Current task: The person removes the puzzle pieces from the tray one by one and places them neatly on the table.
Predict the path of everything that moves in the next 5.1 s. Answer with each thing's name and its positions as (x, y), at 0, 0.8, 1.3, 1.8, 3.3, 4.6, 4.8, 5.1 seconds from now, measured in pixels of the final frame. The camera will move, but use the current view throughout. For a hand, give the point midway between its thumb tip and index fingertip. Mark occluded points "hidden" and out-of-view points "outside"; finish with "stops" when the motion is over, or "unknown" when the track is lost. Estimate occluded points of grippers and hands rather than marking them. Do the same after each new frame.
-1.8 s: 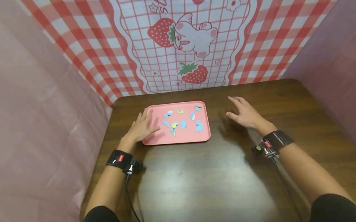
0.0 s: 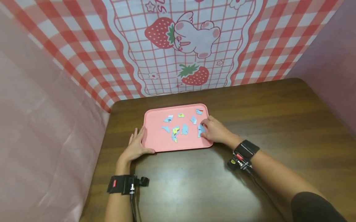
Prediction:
light blue puzzle piece with dark mark: (200, 130) (203, 128) (207, 124) (208, 120) (217, 112) stops
right hand: (204, 129) (208, 124) (211, 120) (213, 116) (222, 108) stops

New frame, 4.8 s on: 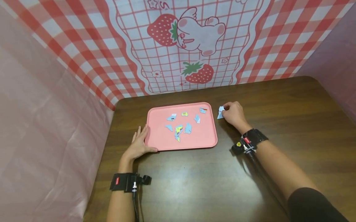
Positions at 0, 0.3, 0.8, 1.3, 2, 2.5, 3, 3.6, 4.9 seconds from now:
right hand: (227, 109) (226, 110) (226, 110) (226, 108) (215, 109) (204, 116) (196, 122) (191, 126) (189, 126)

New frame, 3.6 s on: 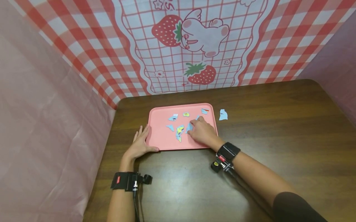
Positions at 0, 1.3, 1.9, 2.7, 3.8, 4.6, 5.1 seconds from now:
plain light blue puzzle piece: (189, 128) (189, 128) (189, 127) (199, 120) (212, 114) (220, 112) (226, 111)
right hand: (192, 126) (191, 126) (192, 125) (203, 117) (216, 111) (225, 110) (230, 109)

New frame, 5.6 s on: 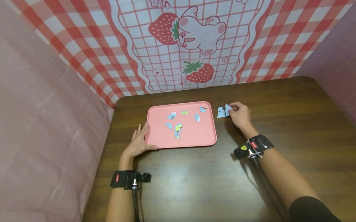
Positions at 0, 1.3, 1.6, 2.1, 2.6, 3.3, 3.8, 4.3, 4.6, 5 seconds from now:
right hand: (232, 107) (236, 110) (236, 110) (235, 109) (234, 109) (224, 108) (217, 110) (207, 112) (199, 114) (192, 120)

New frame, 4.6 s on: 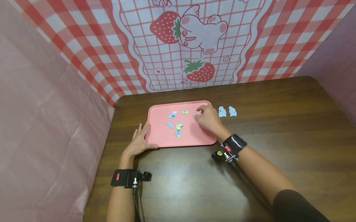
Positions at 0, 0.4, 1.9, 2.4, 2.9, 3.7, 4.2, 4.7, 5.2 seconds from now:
blue and yellow puzzle piece: (179, 129) (179, 129) (178, 128) (178, 127) (180, 126) (192, 117) (199, 114) (207, 112) (215, 111)
right hand: (200, 113) (192, 119) (183, 126) (182, 124) (184, 121) (197, 112) (203, 111) (212, 108) (220, 107)

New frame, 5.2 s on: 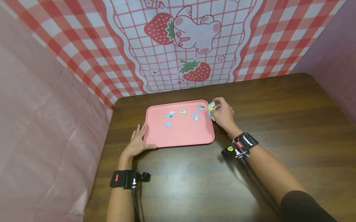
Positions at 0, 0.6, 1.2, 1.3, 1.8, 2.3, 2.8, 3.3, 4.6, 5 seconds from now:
blue and yellow puzzle piece: (211, 110) (218, 108) (223, 107) (224, 107) (230, 105) (235, 104) (237, 104) (238, 105) hidden (238, 109)
right hand: (216, 106) (223, 104) (229, 104) (230, 103) (235, 102) (240, 101) (242, 101) (245, 103) (233, 102) (212, 107)

